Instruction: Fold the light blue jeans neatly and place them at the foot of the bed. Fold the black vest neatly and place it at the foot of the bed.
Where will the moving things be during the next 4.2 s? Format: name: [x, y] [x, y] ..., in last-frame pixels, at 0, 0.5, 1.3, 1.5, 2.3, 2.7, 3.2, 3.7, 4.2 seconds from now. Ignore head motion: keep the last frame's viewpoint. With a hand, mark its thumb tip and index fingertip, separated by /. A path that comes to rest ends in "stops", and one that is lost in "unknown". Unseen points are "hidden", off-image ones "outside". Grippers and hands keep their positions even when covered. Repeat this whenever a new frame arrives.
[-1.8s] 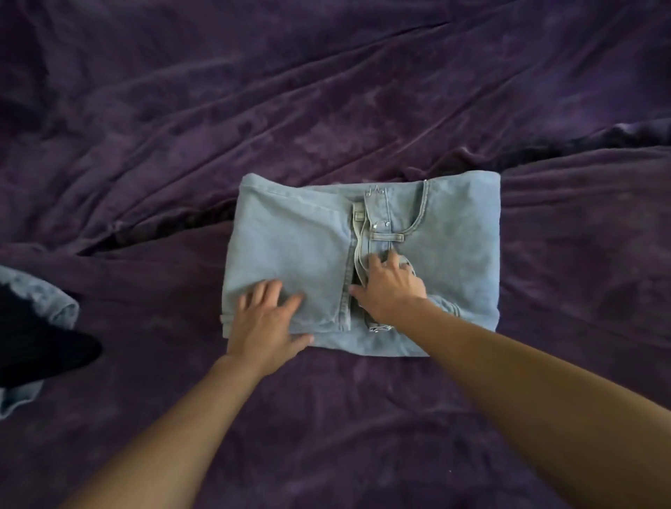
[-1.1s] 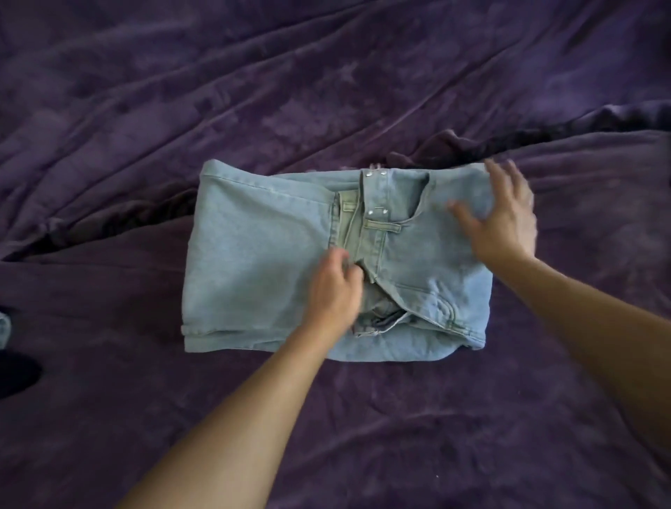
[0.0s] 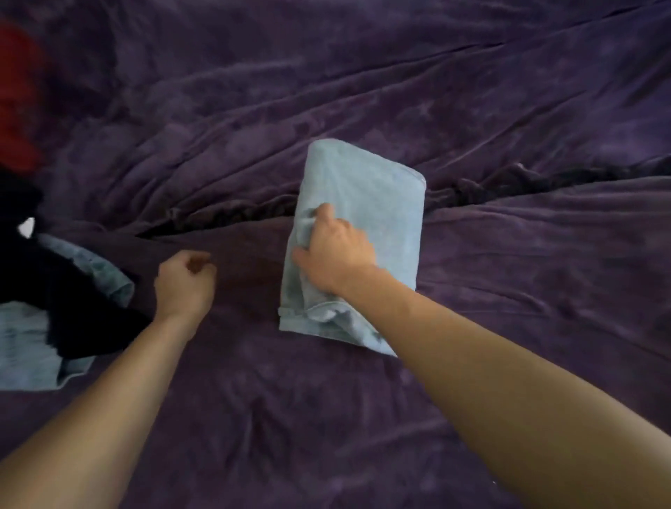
light blue jeans: [356, 244] [348, 251] [348, 266] [375, 312] outside outside outside outside outside
left hand: [214, 267]/[217, 259] [316, 267]/[294, 231] [315, 210]/[296, 186] [350, 241]/[332, 208] outside outside outside outside outside
right hand: [301, 249]/[318, 223] [360, 267]/[391, 233] [366, 292]/[395, 261] [397, 340]/[421, 307] outside outside outside outside outside

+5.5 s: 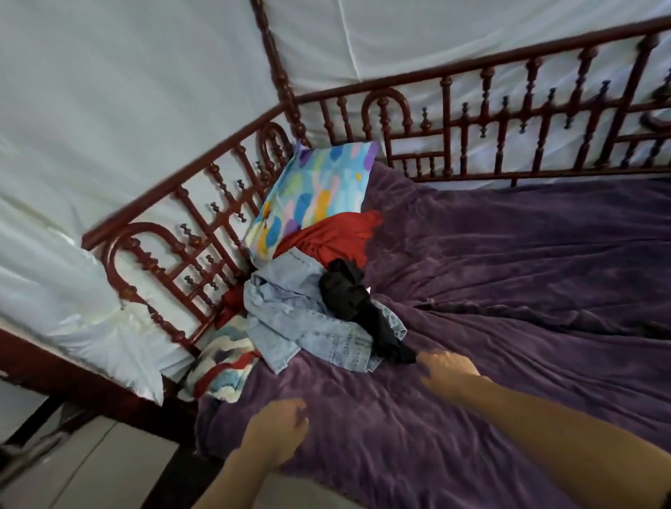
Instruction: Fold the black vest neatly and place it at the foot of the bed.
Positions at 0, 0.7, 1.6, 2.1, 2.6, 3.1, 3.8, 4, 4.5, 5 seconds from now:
black short-sleeved top (vest): [359, 306] [321, 269] [327, 256] [352, 278] [392, 261] [376, 252] [336, 227] [336, 235] [338, 210] [272, 169]
left hand: [309, 415]/[307, 406] [281, 327]/[285, 329] [339, 282]/[333, 276] [357, 290]/[381, 280] [382, 206]/[404, 213] [340, 154]/[301, 148] [314, 127]/[307, 124] [309, 156]/[318, 154] [272, 42]/[248, 40] outside/[228, 15]
right hand: [420, 374]/[416, 359] [339, 300]/[348, 297] [374, 247]/[362, 244] [440, 143]/[439, 151] outside/[566, 5] [556, 82]/[609, 95] outside/[636, 76] outside/[649, 30] outside/[548, 20] [403, 126]/[457, 122]

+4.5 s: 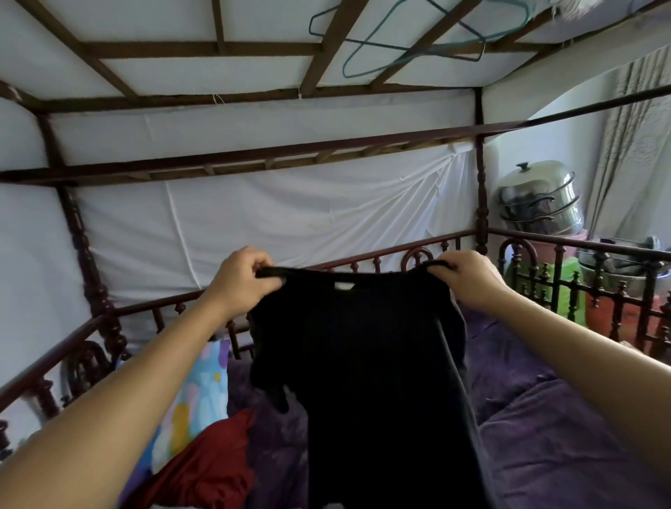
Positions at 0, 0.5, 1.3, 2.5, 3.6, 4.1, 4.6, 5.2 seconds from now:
black short-sleeved top (vest): [372, 383] [312, 367] [332, 438] [567, 470] [530, 473] [528, 470] [535, 472] [549, 506]
left hand: [284, 279]/[270, 278] [259, 250]/[241, 263] [255, 302]/[254, 303] [517, 397]/[515, 398] [425, 457]/[422, 468] [445, 451]/[436, 451] [442, 473]/[438, 457] outside/[466, 486]
right hand: [429, 265]/[433, 271] [408, 318]/[428, 313] [390, 381]/[411, 372] outside [506, 380]/[509, 384] [506, 382]/[503, 383] [573, 412]/[565, 412] [580, 465]/[573, 447]

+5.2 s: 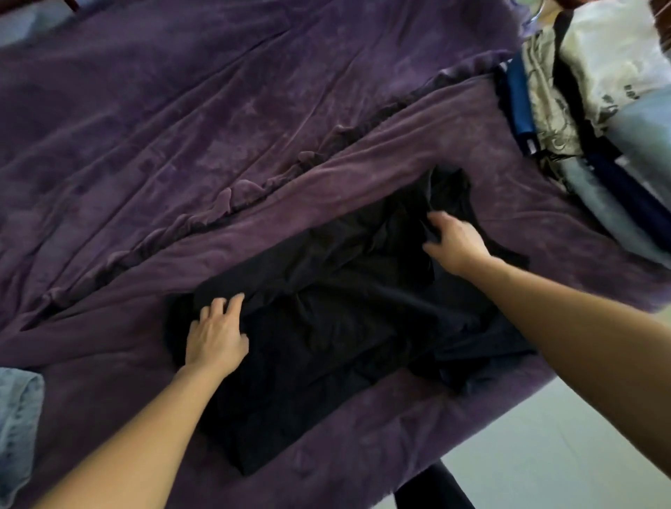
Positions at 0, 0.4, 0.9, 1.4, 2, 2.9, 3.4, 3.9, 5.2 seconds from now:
black short-sleeved top (vest): [351, 310] [359, 302] [354, 299] [359, 305] [369, 319] [335, 284] [328, 287] [387, 255] [394, 246]
left hand: [246, 331]/[239, 293] [288, 374]/[284, 359] [315, 382]/[317, 369] [302, 442]/[309, 423] [298, 452]/[302, 431] [230, 350]/[198, 343] [206, 337]/[196, 338] [327, 239]/[312, 238] [287, 254]/[264, 255]
right hand: [425, 247]/[431, 216] [470, 325]/[447, 310] [526, 310]/[521, 304] [485, 329]/[490, 330] [584, 372]/[584, 378] [413, 251]/[412, 228] [334, 284]/[336, 253] [414, 232]/[418, 221] [333, 305]/[337, 312]

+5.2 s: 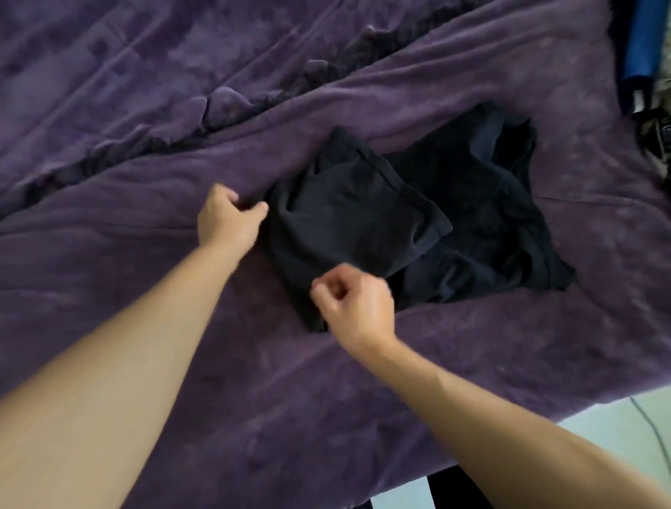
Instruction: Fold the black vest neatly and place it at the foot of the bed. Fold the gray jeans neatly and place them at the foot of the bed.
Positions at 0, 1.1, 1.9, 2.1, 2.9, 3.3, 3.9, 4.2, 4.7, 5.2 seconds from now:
black short-sleeved top (vest): [414, 215] [411, 228] [490, 221] [477, 219] outside outside outside outside outside outside
left hand: [270, 202]/[242, 200] [286, 260]/[260, 255] [554, 145]/[540, 116] [527, 158]/[515, 104] outside outside outside outside [646, 233]/[616, 229] outside
right hand: [318, 283]/[322, 291] [351, 260]/[358, 220] [639, 239]/[638, 227] [548, 239]/[562, 223] outside outside outside outside outside [470, 464]/[436, 401]

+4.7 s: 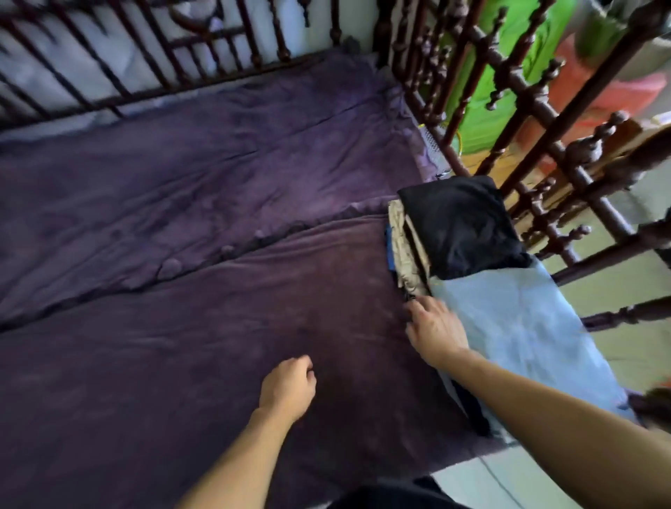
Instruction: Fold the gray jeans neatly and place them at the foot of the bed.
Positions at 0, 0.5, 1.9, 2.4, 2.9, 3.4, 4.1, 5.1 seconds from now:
left hand: [311, 365]/[311, 362] outside outside outside outside outside unknown
right hand: [409, 325]/[407, 307] [138, 459]/[147, 435] outside outside outside outside unknown

